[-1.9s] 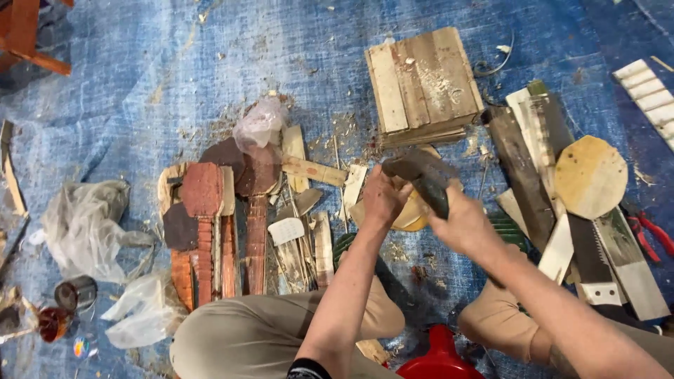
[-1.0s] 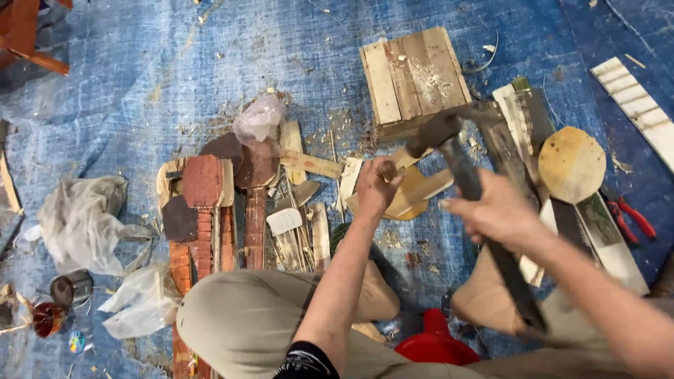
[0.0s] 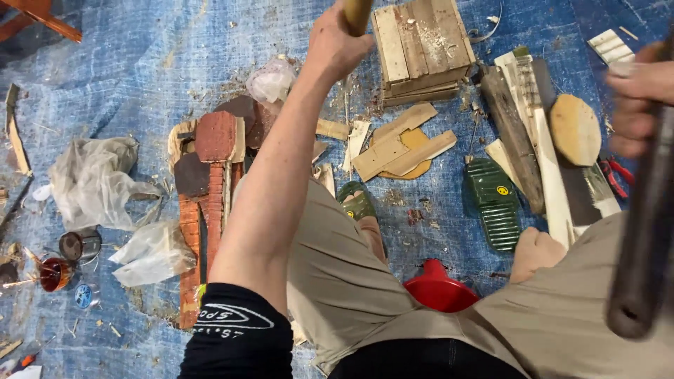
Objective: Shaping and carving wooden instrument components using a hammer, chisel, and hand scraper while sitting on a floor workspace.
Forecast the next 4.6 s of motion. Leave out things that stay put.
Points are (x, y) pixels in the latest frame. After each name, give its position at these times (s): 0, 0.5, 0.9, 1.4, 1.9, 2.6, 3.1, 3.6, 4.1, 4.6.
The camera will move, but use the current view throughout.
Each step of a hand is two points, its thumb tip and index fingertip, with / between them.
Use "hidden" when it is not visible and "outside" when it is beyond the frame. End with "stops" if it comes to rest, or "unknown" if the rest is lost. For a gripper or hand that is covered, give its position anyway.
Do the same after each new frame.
black claw hammer: (653, 179) (504, 114) (477, 114) (487, 126) (487, 126) (487, 126) (487, 126) (487, 126) (491, 145) (490, 150)
wooden-handled chisel: (356, 16) outside (351, 86) (358, 96) (360, 93) (327, 113) (339, 155) (303, 114) (352, 82) (358, 96)
square wooden slat box: (422, 47) (422, 47) (422, 47) (414, 34) (408, 36) (391, 36) stops
notched flat wooden piece: (400, 145) (400, 145) (400, 145) (400, 145) (400, 145) (394, 139) (392, 130) (385, 100) stops
left hand: (368, 44)/(359, 13) (326, 14)/outside (365, 91)/(352, 94) (373, 72)/(363, 90) (375, 69)/(371, 87) (344, 90)/(336, 102) (353, 152)/(346, 161) (320, 103)/(314, 110) (370, 77)/(362, 74) (377, 95)/(367, 90)
right hand: (618, 77)/(642, 91) (486, 110)/(496, 109) (469, 139)/(485, 134) (477, 43)/(485, 51) (445, 38)/(456, 52) (420, 149)/(421, 129) (412, 165)/(408, 133) (413, 144)/(414, 115) (475, 150)/(494, 146) (476, 151)/(494, 146)

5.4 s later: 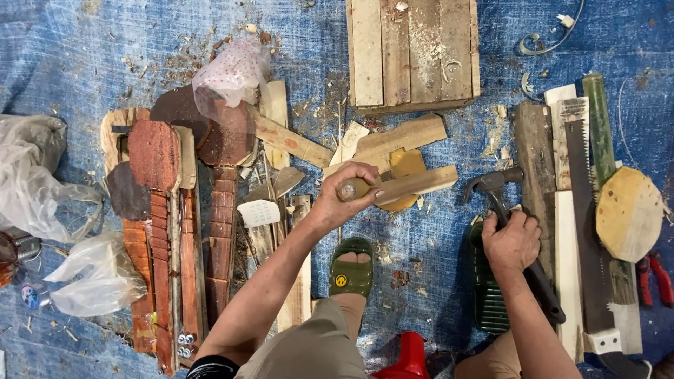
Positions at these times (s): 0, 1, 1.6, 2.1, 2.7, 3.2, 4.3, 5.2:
black claw hammer: (511, 230) (498, 212) (435, 233) (404, 243) (422, 234) (510, 336) (469, 229) (473, 228)
wooden-handled chisel: (356, 189) (377, 185) (381, 191) (365, 192) (373, 196) (382, 191) (330, 198) (340, 187)
left hand: (378, 190)/(372, 181) (397, 188)/(394, 179) (396, 198)/(398, 173) (394, 207)/(391, 186) (403, 212)/(403, 184) (399, 201)/(396, 187) (338, 198)/(324, 191) (351, 195)/(339, 182)
right hand: (491, 214)/(513, 214) (486, 214)/(482, 223) (440, 234)/(438, 245) (408, 241)/(409, 233) (426, 241)/(425, 227) (492, 327)/(458, 276) (457, 231)/(481, 234) (460, 234)/(483, 234)

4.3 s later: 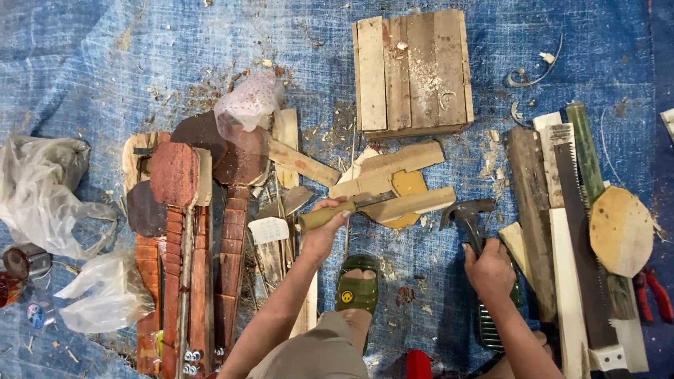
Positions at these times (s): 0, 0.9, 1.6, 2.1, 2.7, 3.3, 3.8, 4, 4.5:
wooden-handled chisel: (342, 211) (353, 199) (365, 199) (363, 197) (362, 196) (363, 196) (373, 194) (375, 193) (379, 191)
left hand: (350, 210)/(337, 204) (364, 206)/(352, 194) (383, 200)/(380, 189) (382, 200)/(379, 189) (381, 198)/(378, 187) (382, 199)/(379, 188) (397, 197)/(393, 186) (397, 195)/(394, 186) (401, 193)/(400, 186)

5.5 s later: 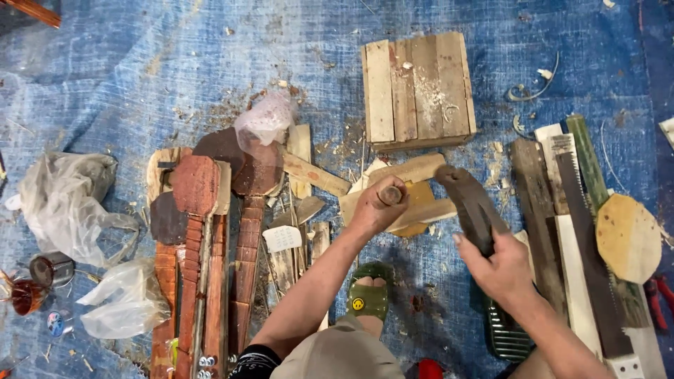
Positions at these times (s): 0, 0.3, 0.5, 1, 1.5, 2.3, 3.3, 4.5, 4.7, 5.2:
black claw hammer: (482, 226) (455, 250) (435, 219) (426, 235) (503, 212) (520, 260) (520, 260) (505, 238) (482, 229) (432, 225)
wooden-handled chisel: (391, 196) (388, 197) (385, 194) (386, 202) (381, 197) (331, 212) (359, 214) (388, 209) (390, 207) (396, 214)
left hand: (407, 199)/(406, 193) (406, 204)/(407, 196) (411, 202)/(406, 193) (412, 206)/(408, 197) (400, 203)/(397, 193) (341, 205)/(331, 203) (378, 210)/(372, 207) (405, 212)/(402, 205) (407, 213)/(403, 206) (414, 217)/(408, 214)
right hand: (455, 240)/(469, 241) (435, 255)/(443, 236) (421, 247)/(439, 237) (425, 256)/(436, 241) (469, 230)/(492, 222) (419, 242)/(429, 239) (426, 245)/(431, 236) (500, 242)/(512, 241) (478, 238)/(472, 245) (422, 242)/(438, 243)

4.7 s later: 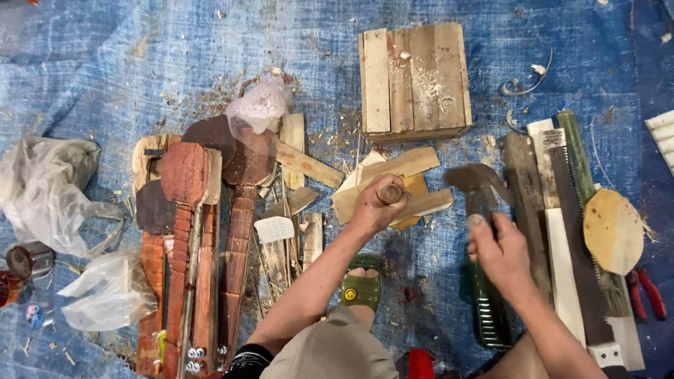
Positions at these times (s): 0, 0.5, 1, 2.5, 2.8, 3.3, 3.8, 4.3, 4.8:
black claw hammer: (482, 216) (436, 210) (489, 264) (486, 256) (486, 252) (487, 252) (489, 251) (471, 293) (443, 284)
wooden-handled chisel: (390, 194) (396, 201) (398, 207) (359, 219) (360, 230) (364, 235) (374, 224) (387, 220) (376, 218)
left hand: (407, 200)/(403, 193) (415, 204)/(409, 201) (412, 215)/(408, 204) (377, 215)/(368, 209) (377, 227)/(367, 222) (381, 232)/(369, 228) (397, 221)/(390, 214) (406, 220)/(401, 210) (405, 229)/(399, 209)
right hand: (478, 224)/(472, 232) (425, 227)/(440, 229) (463, 257)/(472, 275) (471, 255)/(493, 260) (470, 253)/(492, 258) (469, 253)/(491, 259) (471, 252)/(493, 259) (437, 280)/(437, 258) (430, 303)/(438, 287)

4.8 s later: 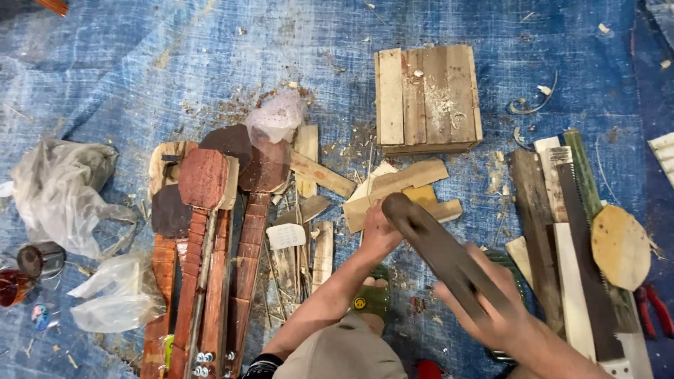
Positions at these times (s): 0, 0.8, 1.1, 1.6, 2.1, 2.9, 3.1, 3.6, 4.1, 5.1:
black claw hammer: (453, 268) (493, 285) (429, 265) (464, 240) (492, 270) stops
wooden-handled chisel: (385, 214) (401, 217) (384, 218) (396, 217) (367, 231) (347, 206) (352, 204) (361, 199) (364, 197) (374, 191)
left hand: (414, 224)/(408, 205) (417, 222)/(412, 212) (409, 219)/(406, 210) (408, 218)/(411, 206) (390, 226)/(380, 219) (366, 207)/(355, 197) (372, 209)/(364, 196) (378, 206)/(373, 191) (382, 203)/(376, 189) (393, 197)/(391, 187)
right hand: (440, 287)/(448, 273) (480, 289)/(456, 271) (429, 279)/(432, 268) (460, 254)/(459, 258) (482, 264)/(494, 272) (478, 261)/(491, 274) stops

